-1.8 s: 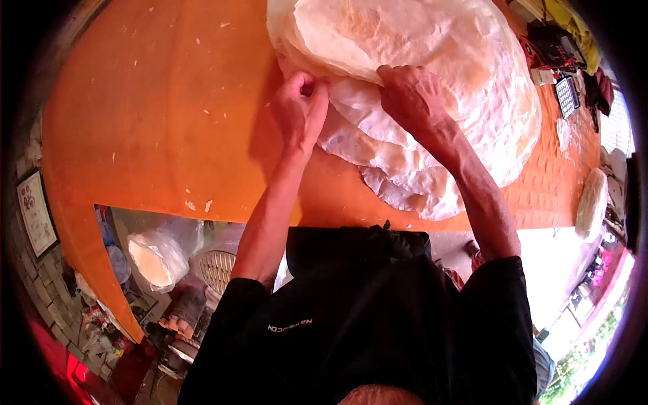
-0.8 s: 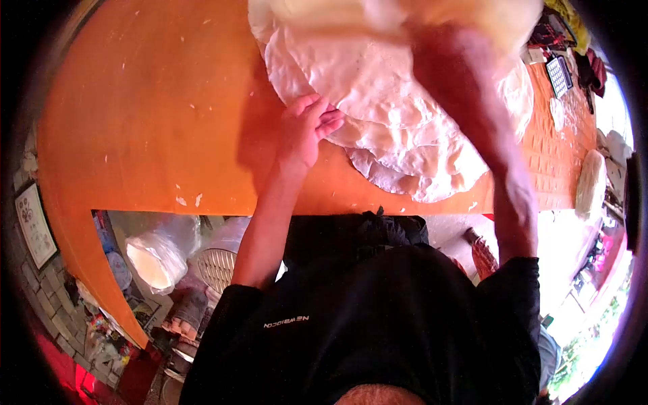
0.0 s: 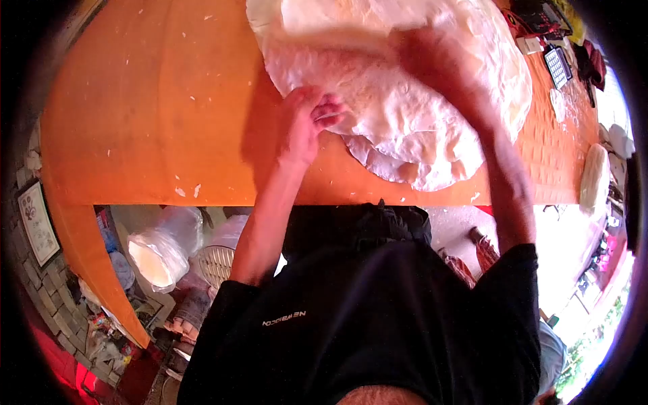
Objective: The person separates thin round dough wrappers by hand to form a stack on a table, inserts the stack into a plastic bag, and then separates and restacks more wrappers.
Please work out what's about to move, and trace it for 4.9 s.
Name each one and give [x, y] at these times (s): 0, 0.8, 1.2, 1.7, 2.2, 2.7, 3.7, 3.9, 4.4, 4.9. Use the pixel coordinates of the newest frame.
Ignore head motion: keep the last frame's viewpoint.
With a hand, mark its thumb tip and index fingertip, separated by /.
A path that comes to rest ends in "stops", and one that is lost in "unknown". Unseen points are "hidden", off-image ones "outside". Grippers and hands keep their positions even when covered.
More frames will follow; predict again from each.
stack of thin round dough wrappers: [375, 18] [357, 57] [348, 62] [320, 65] [356, 74] [362, 83] [337, 92] [338, 89] [331, 92] [317, 112]
left hand: [315, 94]/[325, 92] [298, 109]/[312, 106] [283, 107]/[291, 96] [200, 107]/[222, 80] [270, 94]/[263, 88] [278, 116]/[287, 103] [266, 123]/[293, 99] [260, 116]/[293, 96] [299, 119]/[298, 99] [293, 128]/[288, 107]
right hand: [409, 45]/[412, 48] [366, 133]/[368, 126] [420, 134]/[413, 100] outside [433, 41]/[426, 41] [443, 51]/[447, 42] [325, 153]/[328, 116] [343, 138]/[340, 115] [316, 155]/[326, 127] [389, 117]/[376, 105]

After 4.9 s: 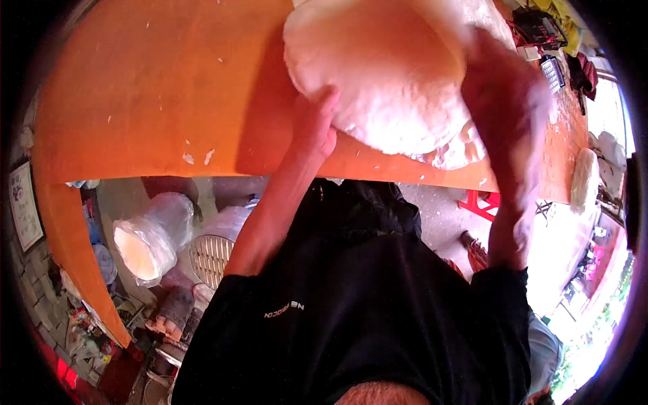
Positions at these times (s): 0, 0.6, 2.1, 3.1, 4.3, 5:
stack of thin round dough wrappers: [377, 66] [386, 65] [332, 73] [199, 78] stops
stack of thin round dough wrappers: hidden hidden hidden [379, 28] [436, 23] [420, 30]
left hand: [338, 87]/[330, 72] [331, 81]/[325, 75] [247, 59]/[245, 48] [156, 127]/[158, 130] [333, 73]/[337, 76] [370, 68]/[366, 67]
right hand: [458, 63]/[447, 55] [367, 166]/[380, 139] [414, 74]/[423, 62] [252, 68]/[256, 69] [502, 13]/[493, 15] [477, 41]/[484, 49]

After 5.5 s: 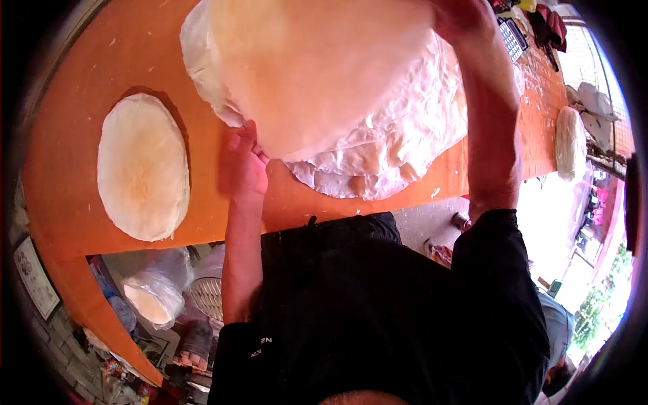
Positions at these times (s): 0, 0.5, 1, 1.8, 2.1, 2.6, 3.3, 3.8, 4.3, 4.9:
stack of thin round dough wrappers: [314, 61] [297, 60] [285, 62] [327, 36] [330, 48] [420, 3] [319, 68] [313, 71] [326, 28] [293, 34]
left hand: [249, 126]/[253, 117] [256, 108]/[264, 99] [243, 119]/[263, 104] [309, 127]/[316, 128] [338, 121]/[341, 126] [314, 134]/[320, 134] [301, 141]/[304, 138] [295, 133]/[304, 125] [285, 147]/[288, 142] [254, 119]/[254, 117]
right hand: outside [317, 134]/[311, 92] [303, 122]/[299, 112] [367, 80]/[362, 80] [374, 100]/[364, 85] [449, 11]/[442, 5] [359, 116]/[349, 113] [329, 132]/[328, 119] [379, 50]/[368, 46] [333, 74]/[325, 70]

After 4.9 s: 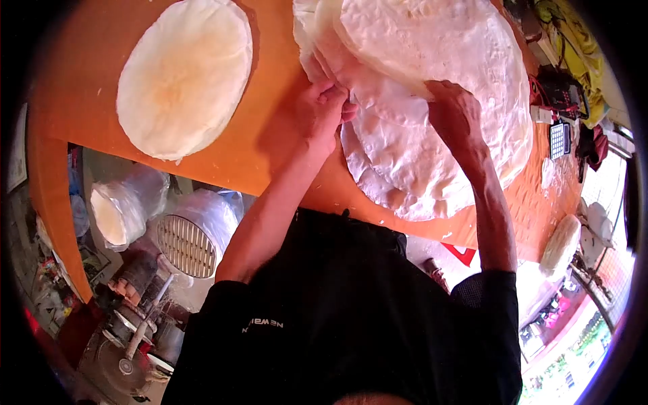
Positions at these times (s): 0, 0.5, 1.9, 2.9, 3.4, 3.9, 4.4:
stack of thin round dough wrappers: [425, 40] [413, 40] [436, 95] [464, 89] [449, 83] [436, 84] [428, 115]
left hand: [345, 89]/[342, 87] [347, 81]/[344, 84] [384, 152]/[389, 151] [372, 136]/[373, 133] [388, 126]/[389, 126] [385, 130]/[392, 122] [357, 109]/[360, 99]
right hand: [438, 96]/[432, 88] [421, 95]/[413, 83] [455, 162]/[448, 151] [483, 128]/[490, 127] [456, 127]/[452, 124] [421, 152]/[421, 130] [447, 194]/[438, 176]

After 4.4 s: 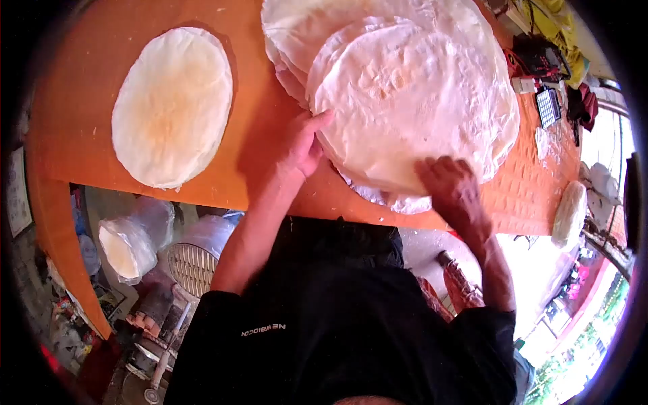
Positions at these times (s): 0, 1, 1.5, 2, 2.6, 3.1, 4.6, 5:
stack of thin round dough wrappers: [403, 106] [390, 95] [388, 93] [386, 109] [382, 110] [372, 102] [219, 98] [188, 111]
left hand: [334, 113]/[337, 104] [331, 127]/[342, 112] [313, 121]/[336, 116] [330, 117]/[336, 110] [295, 136]/[318, 132] [287, 137]/[324, 132] [110, 134]/[111, 124] [118, 157]/[117, 155]
right hand: [436, 179]/[424, 163] [361, 156]/[376, 112] [343, 148]/[350, 141] [428, 117]/[425, 114] [355, 165]/[357, 165] [323, 173]/[340, 157] outside [214, 65]/[231, 47]

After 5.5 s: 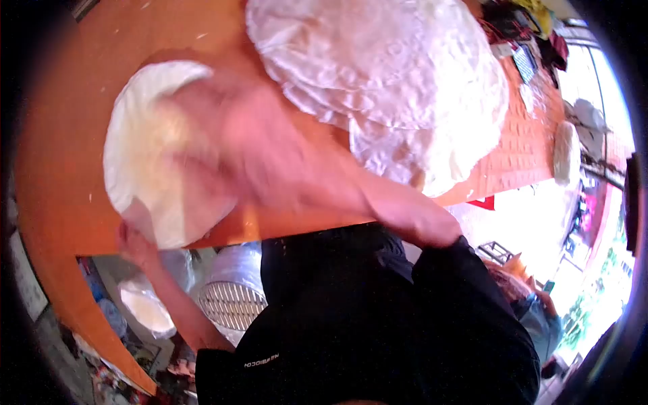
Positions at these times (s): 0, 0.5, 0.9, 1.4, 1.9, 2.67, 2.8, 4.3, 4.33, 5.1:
stack of thin round dough wrappers: [334, 43] [334, 43] [335, 32] [375, 57] [393, 75] [424, 81] [412, 93] [439, 39] [465, 32] [412, 39]
left hand: [128, 220]/[126, 218] [234, 157]/[220, 145] [351, 154]/[341, 142] [371, 116]/[378, 119] [392, 115]/[393, 115] [359, 167]/[356, 166] [370, 167]/[371, 170] [384, 90]/[384, 88] [385, 89]/[385, 85] [387, 76]/[388, 81]
right hand: [190, 156]/[187, 94] [459, 112]/[454, 66] [420, 18]/[417, 26] [465, 63]/[459, 68] [463, 91]/[462, 100] [470, 121]/[467, 118] [448, 140]/[445, 140] [483, 47]/[481, 41] [497, 37]/[492, 28] [425, 63]/[426, 64]

